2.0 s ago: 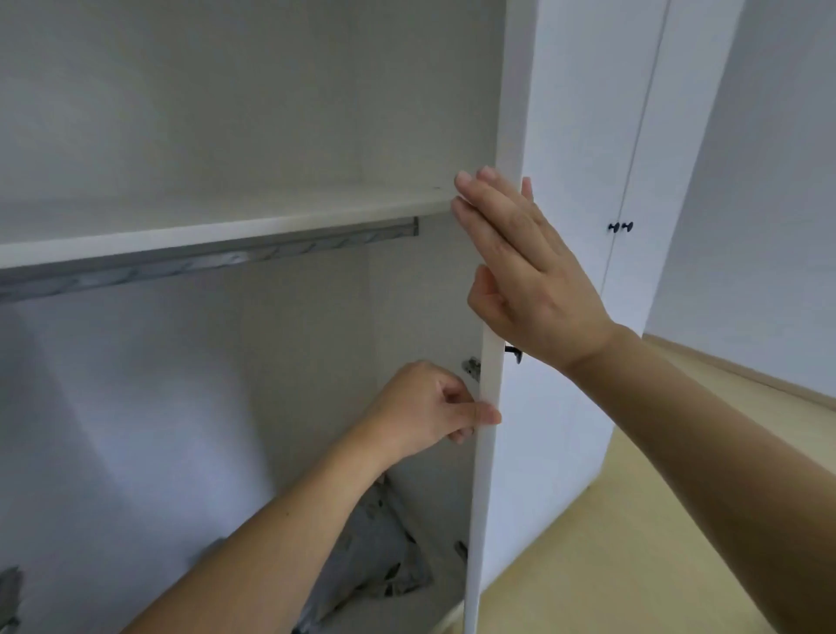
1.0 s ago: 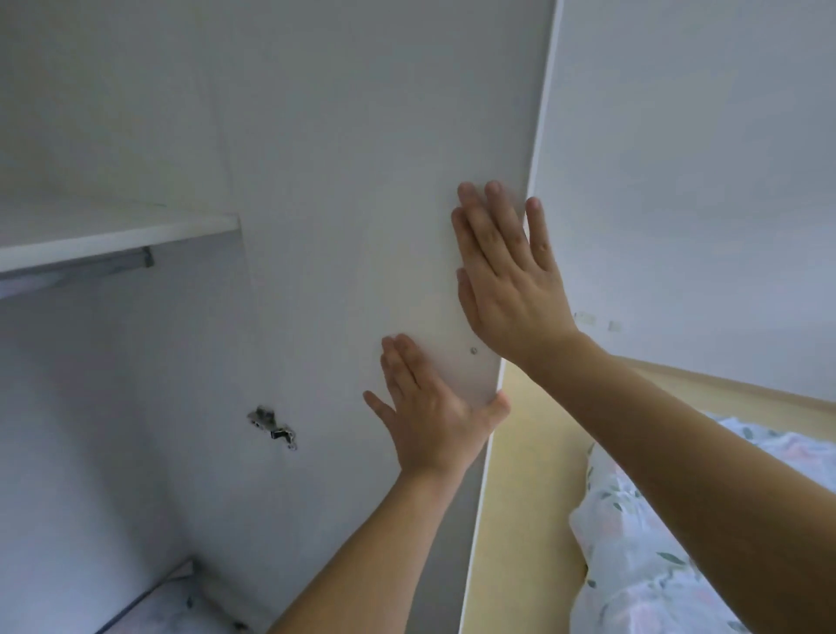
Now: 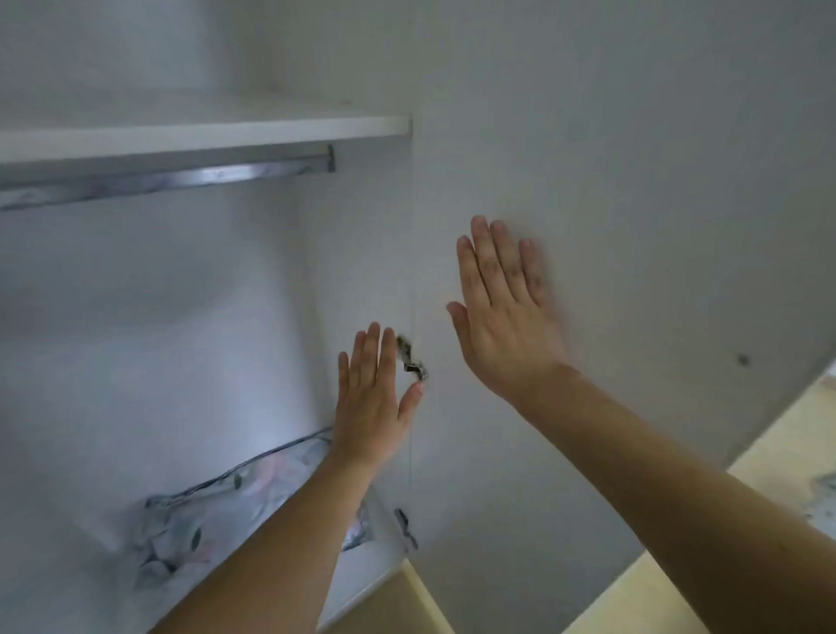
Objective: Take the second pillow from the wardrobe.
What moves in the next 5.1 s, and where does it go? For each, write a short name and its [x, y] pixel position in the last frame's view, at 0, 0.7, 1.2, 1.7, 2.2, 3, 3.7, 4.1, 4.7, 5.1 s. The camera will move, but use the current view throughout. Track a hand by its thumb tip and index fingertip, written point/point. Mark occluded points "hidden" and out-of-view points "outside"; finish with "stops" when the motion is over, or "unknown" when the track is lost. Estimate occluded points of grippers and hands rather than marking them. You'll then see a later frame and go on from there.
white wardrobe door (right-hinged): [601, 288] [386, 537] stops
floral pillow: [242, 516] [242, 516] [242, 516] [242, 516] [254, 514] [253, 510] [251, 553] [237, 582] outside outside
left hand: [419, 378]/[387, 331] [155, 500]/[124, 474] [222, 529]/[205, 507] [249, 563]/[237, 539] [261, 569]/[245, 528] [252, 551]/[250, 523] [251, 576]/[245, 584] [261, 616]/outside outside outside
right hand: [455, 295]/[472, 230] [211, 459]/[215, 415] [247, 505]/[248, 474] [284, 539]/[283, 505] [284, 548]/[282, 504] [276, 529]/[278, 503] [294, 549]/[293, 553] [306, 591]/[301, 559] outside/[253, 624] outside

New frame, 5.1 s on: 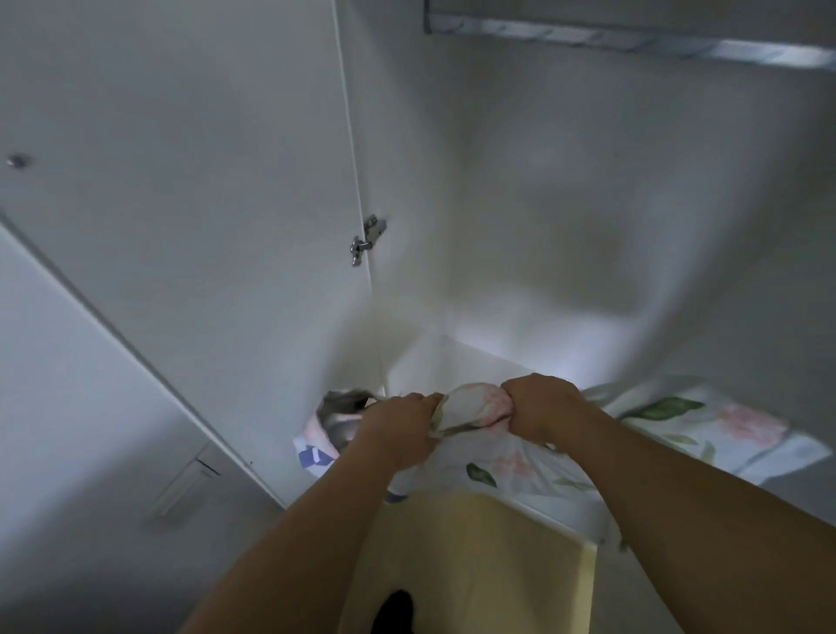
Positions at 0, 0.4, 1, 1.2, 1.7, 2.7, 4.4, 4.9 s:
white wardrobe door (right-hinged): [807, 497] [807, 497] [807, 497] [807, 497] [807, 497] [807, 497] outside outside
white wardrobe door (left-hinged): [216, 209] [216, 209] [235, 234] [263, 242] [362, 248] [487, 129] [502, 200] [502, 200]
floral pillow: [509, 457] [498, 497] [477, 526] [478, 528] [540, 528] [658, 461] outside outside
left hand: [437, 433]/[442, 391] [339, 420]/[329, 372] [232, 409]/[199, 409] [239, 410]/[224, 409] [402, 424]/[366, 371] [527, 352]/[545, 292] outside outside
right hand: [508, 415]/[503, 406] [469, 439]/[470, 412] [462, 446]/[461, 409] [466, 448]/[468, 410] [528, 451]/[536, 446] [658, 418]/[673, 427] outside outside

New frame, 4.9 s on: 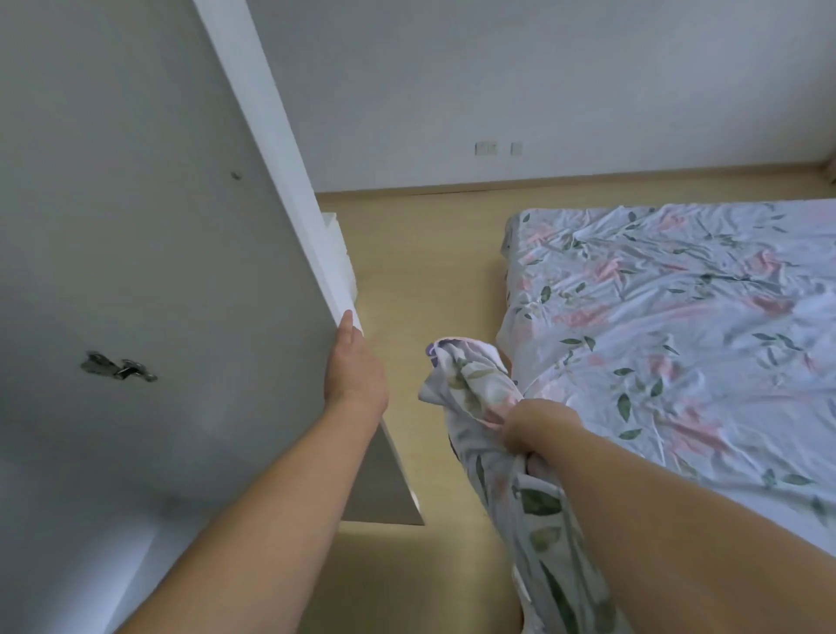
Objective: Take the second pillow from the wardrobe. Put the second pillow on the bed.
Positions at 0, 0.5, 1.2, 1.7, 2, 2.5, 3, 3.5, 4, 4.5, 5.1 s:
white wardrobe door (right-hinged): [222, 288] [193, 310] outside outside outside outside outside hidden hidden hidden hidden
floral pillow: [529, 497] [500, 497] [397, 550] [304, 616] [301, 575] [293, 548] [310, 488] [440, 329] [468, 232] [464, 166] [477, 127]
left hand: [370, 371]/[352, 355] [337, 424]/[342, 426] [196, 539]/[164, 495] outside outside [31, 605]/outside [256, 520]/[265, 467] [389, 297]/[391, 305] [435, 199]/[438, 204] [443, 144]/[444, 149] [456, 112]/[456, 113]
right hand: [503, 429]/[518, 425] [476, 449]/[493, 437] [385, 522]/[387, 509] [296, 592]/[298, 572] [278, 554]/[276, 549] [261, 522]/[263, 522] [307, 454]/[305, 451] [441, 299]/[450, 296] [477, 213]/[485, 215] [477, 151]/[481, 153] [485, 115]/[489, 118]

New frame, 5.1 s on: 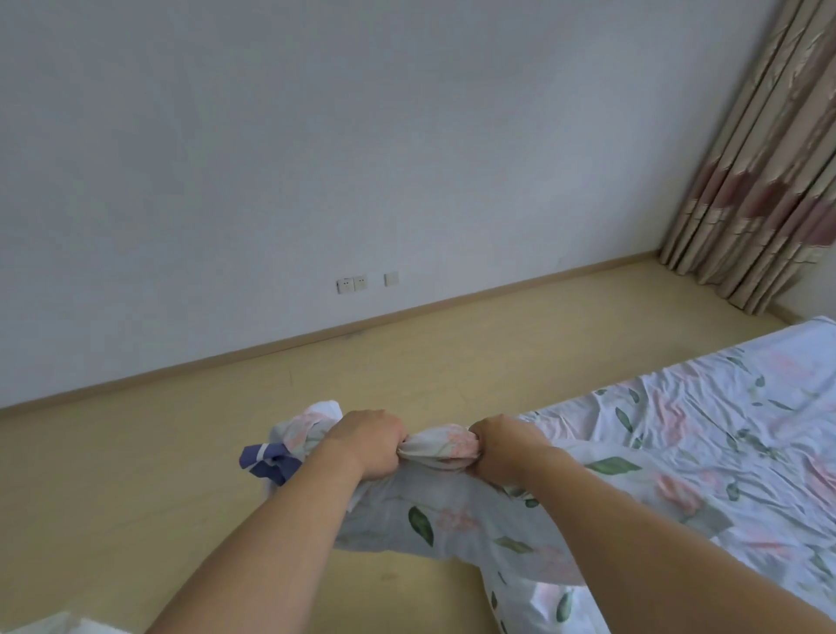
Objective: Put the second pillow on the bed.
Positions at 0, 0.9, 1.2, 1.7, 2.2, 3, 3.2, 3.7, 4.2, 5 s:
floral pillow: [464, 503] [378, 314] [409, 282] [457, 247] [516, 216] [641, 197] [662, 197] [730, 185] [827, 194] outside
left hand: [384, 452]/[386, 458] [343, 287]/[344, 290] [379, 259]/[380, 262] [437, 226]/[438, 232] [507, 198]/[510, 205] [631, 180]/[633, 188] [652, 182]/[652, 188] [723, 170]/[725, 176] [821, 177]/[821, 183] outside
right hand: [469, 454]/[473, 446] [388, 295]/[393, 299] [417, 270]/[420, 274] [469, 238]/[469, 242] [529, 212]/[528, 215] [654, 193]/[653, 196] [675, 193]/[675, 196] [744, 182]/[744, 185] outside outside

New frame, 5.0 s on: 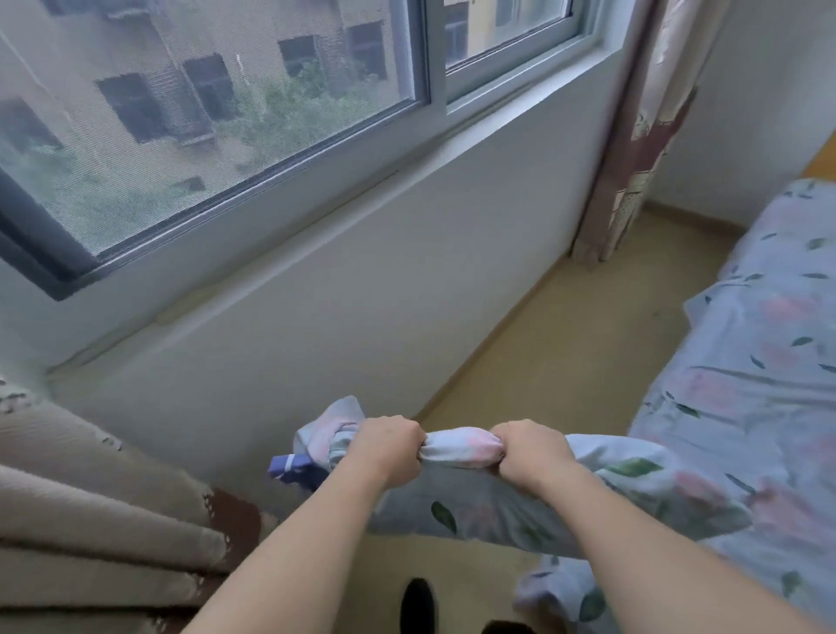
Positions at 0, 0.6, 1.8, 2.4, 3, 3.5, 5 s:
floral pillow: [483, 490] [592, 344] [750, 165] [832, 133] outside outside outside
left hand: [401, 450]/[407, 456] [539, 288]/[539, 294] [703, 141]/[695, 145] [781, 113]/[772, 118] outside outside [806, 223]/[791, 229]
right hand: [507, 454]/[491, 451] [611, 327]/[603, 327] [766, 159]/[769, 156] outside outside outside outside

